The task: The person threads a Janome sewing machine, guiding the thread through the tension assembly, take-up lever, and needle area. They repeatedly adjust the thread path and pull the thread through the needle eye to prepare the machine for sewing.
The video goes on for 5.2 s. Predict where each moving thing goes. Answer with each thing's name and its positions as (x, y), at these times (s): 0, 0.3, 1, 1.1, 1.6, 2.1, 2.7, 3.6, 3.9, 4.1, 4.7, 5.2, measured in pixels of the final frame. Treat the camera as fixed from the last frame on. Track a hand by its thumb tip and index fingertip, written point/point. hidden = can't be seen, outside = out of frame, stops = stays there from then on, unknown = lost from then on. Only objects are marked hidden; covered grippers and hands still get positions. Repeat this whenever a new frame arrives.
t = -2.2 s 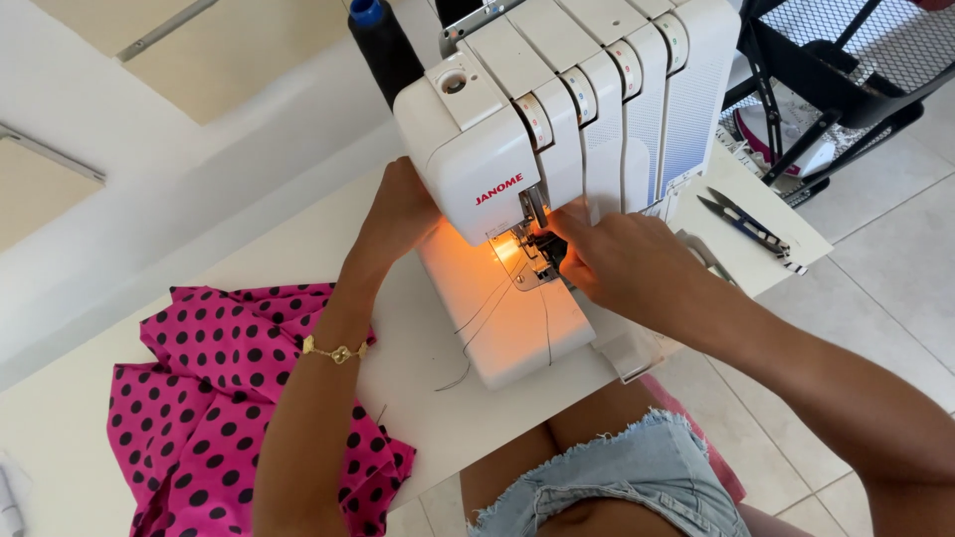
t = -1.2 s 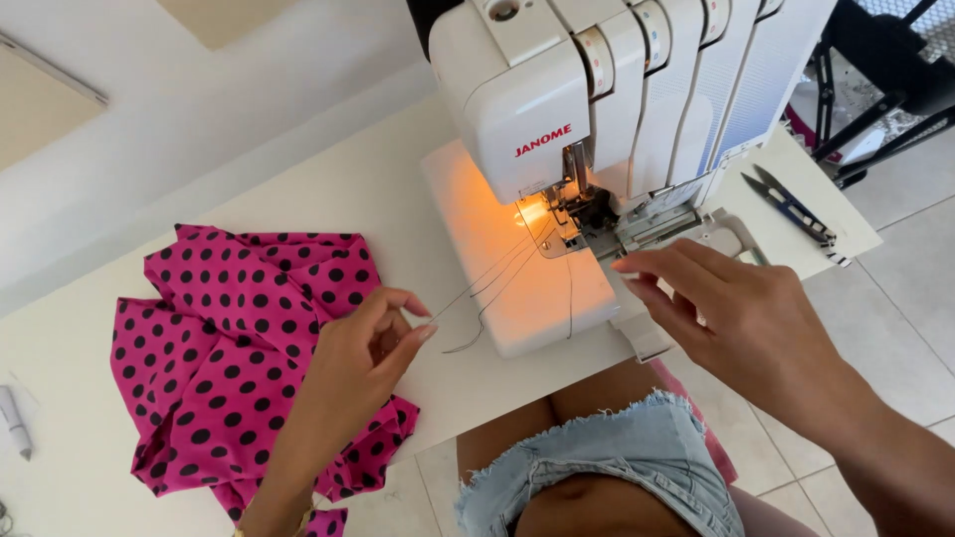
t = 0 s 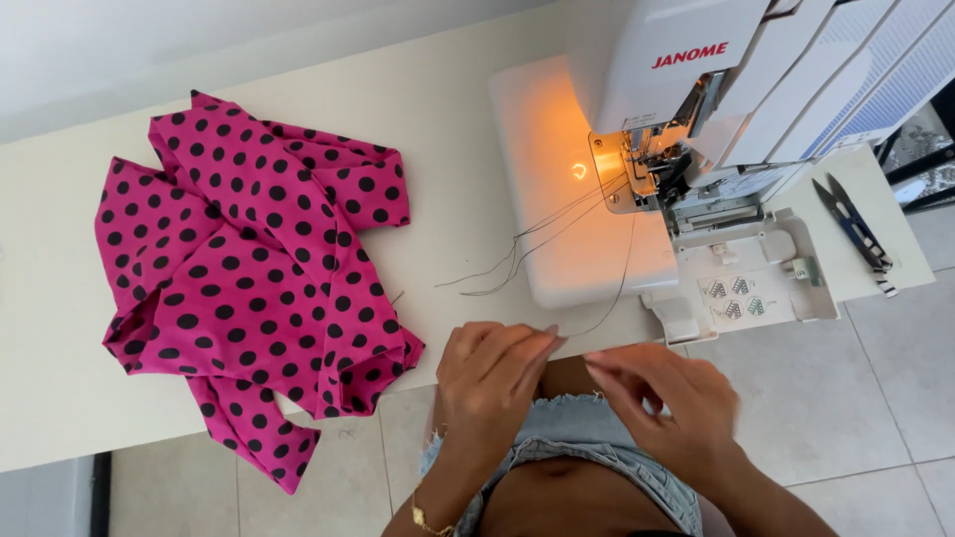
black needle thread: (619, 291) (617, 270) (633, 327) (695, 246) (655, 181) hidden hidden hidden hidden hidden hidden hidden
bunch of black thread tails: (530, 242) (530, 242) (530, 242) (530, 242) (520, 205) stops
left hand: (558, 332)/(552, 330) (574, 360)/(577, 374) (580, 352)/(565, 347) (556, 316)/(516, 259) (475, 237)/(449, 259) (494, 22)/(514, 18) (502, 37)/(519, 24) (503, 42)/(521, 33) (501, 37)/(514, 38) (502, 42)/(511, 43) stops
right hand: (587, 371)/(579, 350) (587, 360)/(561, 352) (644, 341)/(645, 336) (708, 259)/(711, 256) (658, 170)/(660, 173) (685, 172)/(667, 185) (723, 194)/(699, 228) (711, 196)/(692, 250) (712, 199)/(685, 226) (713, 198)/(684, 219) (708, 196)/(678, 221) (720, 205)/(689, 242)

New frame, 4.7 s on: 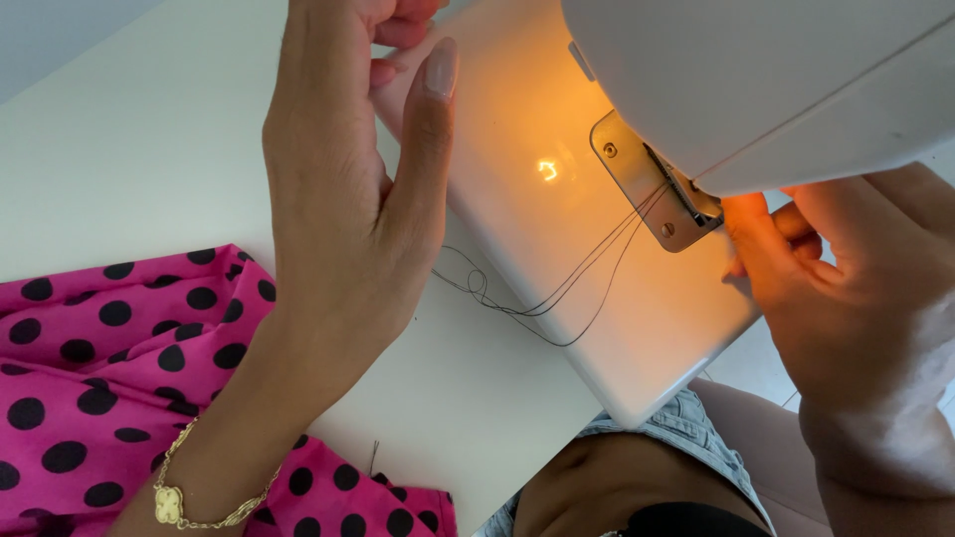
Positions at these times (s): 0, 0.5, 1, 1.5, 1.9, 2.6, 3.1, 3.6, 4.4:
right hand: (784, 178)/(762, 233) (790, 178)/(782, 255) (759, 163)/(767, 228) (765, 162)/(758, 210) (751, 179)/(768, 220) (770, 177)/(773, 222) (779, 175)/(755, 220) (768, 176)/(750, 200) (758, 143)/(763, 209)

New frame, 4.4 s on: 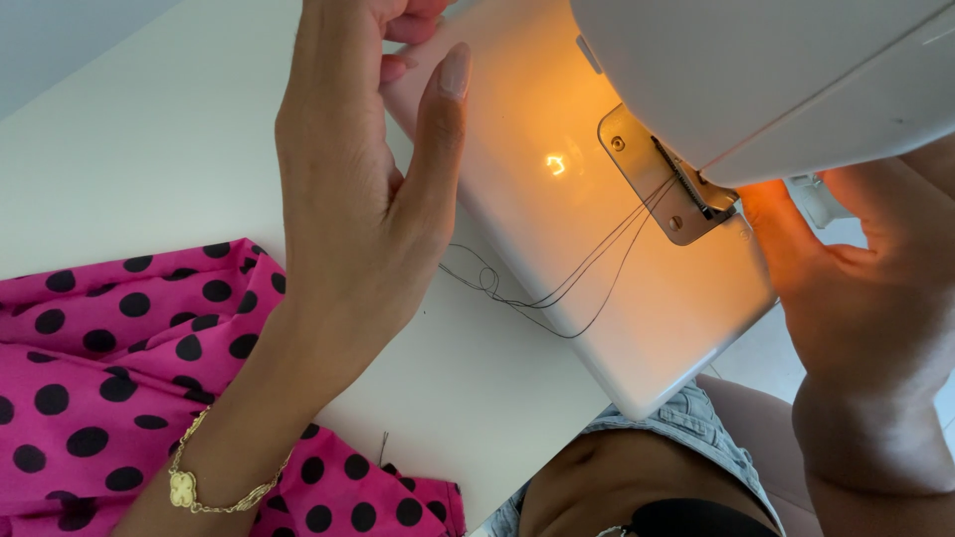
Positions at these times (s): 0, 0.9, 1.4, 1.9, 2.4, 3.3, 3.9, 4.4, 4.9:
black needle thread: hidden (811, 189) (728, 145) (796, 182) (791, 319) (799, 526) (878, 370) (846, 214) (704, 193)
left hand: (439, 70)/(448, 23) (435, 3)/outside (477, 167)/(480, 116) (725, 358)/(703, 268) (818, 406)/(906, 403) outside (823, 534)/outside unknown
right hand: (766, 139)/(771, 205) (891, 156)/(927, 155) (737, 169)/(755, 148) (835, 190)/(798, 199) outside (775, 525)/(774, 462) (789, 459)/(790, 454) (850, 228)/(866, 225) (734, 206)/(753, 224)

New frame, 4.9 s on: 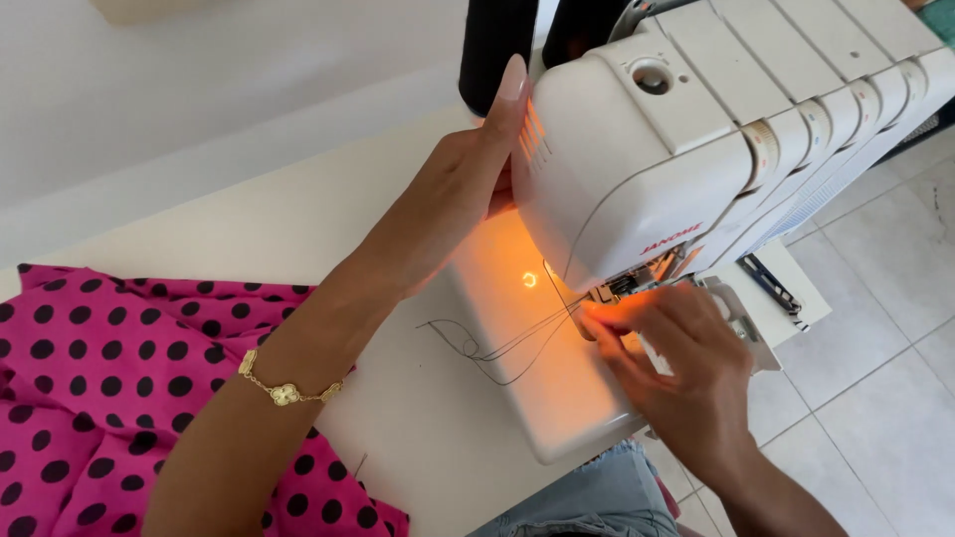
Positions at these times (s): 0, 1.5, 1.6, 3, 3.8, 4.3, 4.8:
left hand: (516, 80)/(531, 184) (509, 138)/(598, 142) (508, 137)/(595, 141) (507, 139)/(596, 147) (506, 148)/(599, 167) (502, 156)/(597, 177) (505, 157)/(596, 178)
right hand: (601, 318)/(605, 328) (654, 310)/(650, 332) (654, 307)/(650, 332) (648, 294)/(650, 328) (655, 301)/(646, 330) stops

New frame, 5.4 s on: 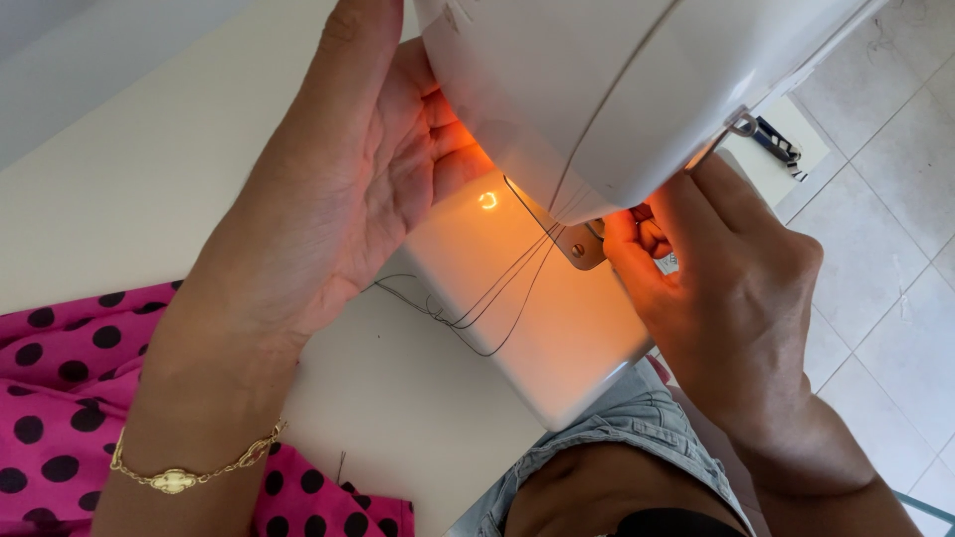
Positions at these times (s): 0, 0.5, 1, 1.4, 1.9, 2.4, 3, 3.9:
black needle thread: hidden hidden hidden hidden hidden (640, 219) (596, 282) (719, 233)
left hand: outside outside/(559, 3) outside outside outside/(564, 4) outside/(413, 39) (605, 311)/(597, 323) (503, 279)/(492, 293)
right hand: (662, 197)/(658, 243) (653, 188)/(656, 239) (661, 192)/(656, 229) (647, 187)/(652, 221) (642, 187)/(656, 231) (643, 221)/(667, 223) (623, 293)/(621, 293) (813, 158)/(829, 189)

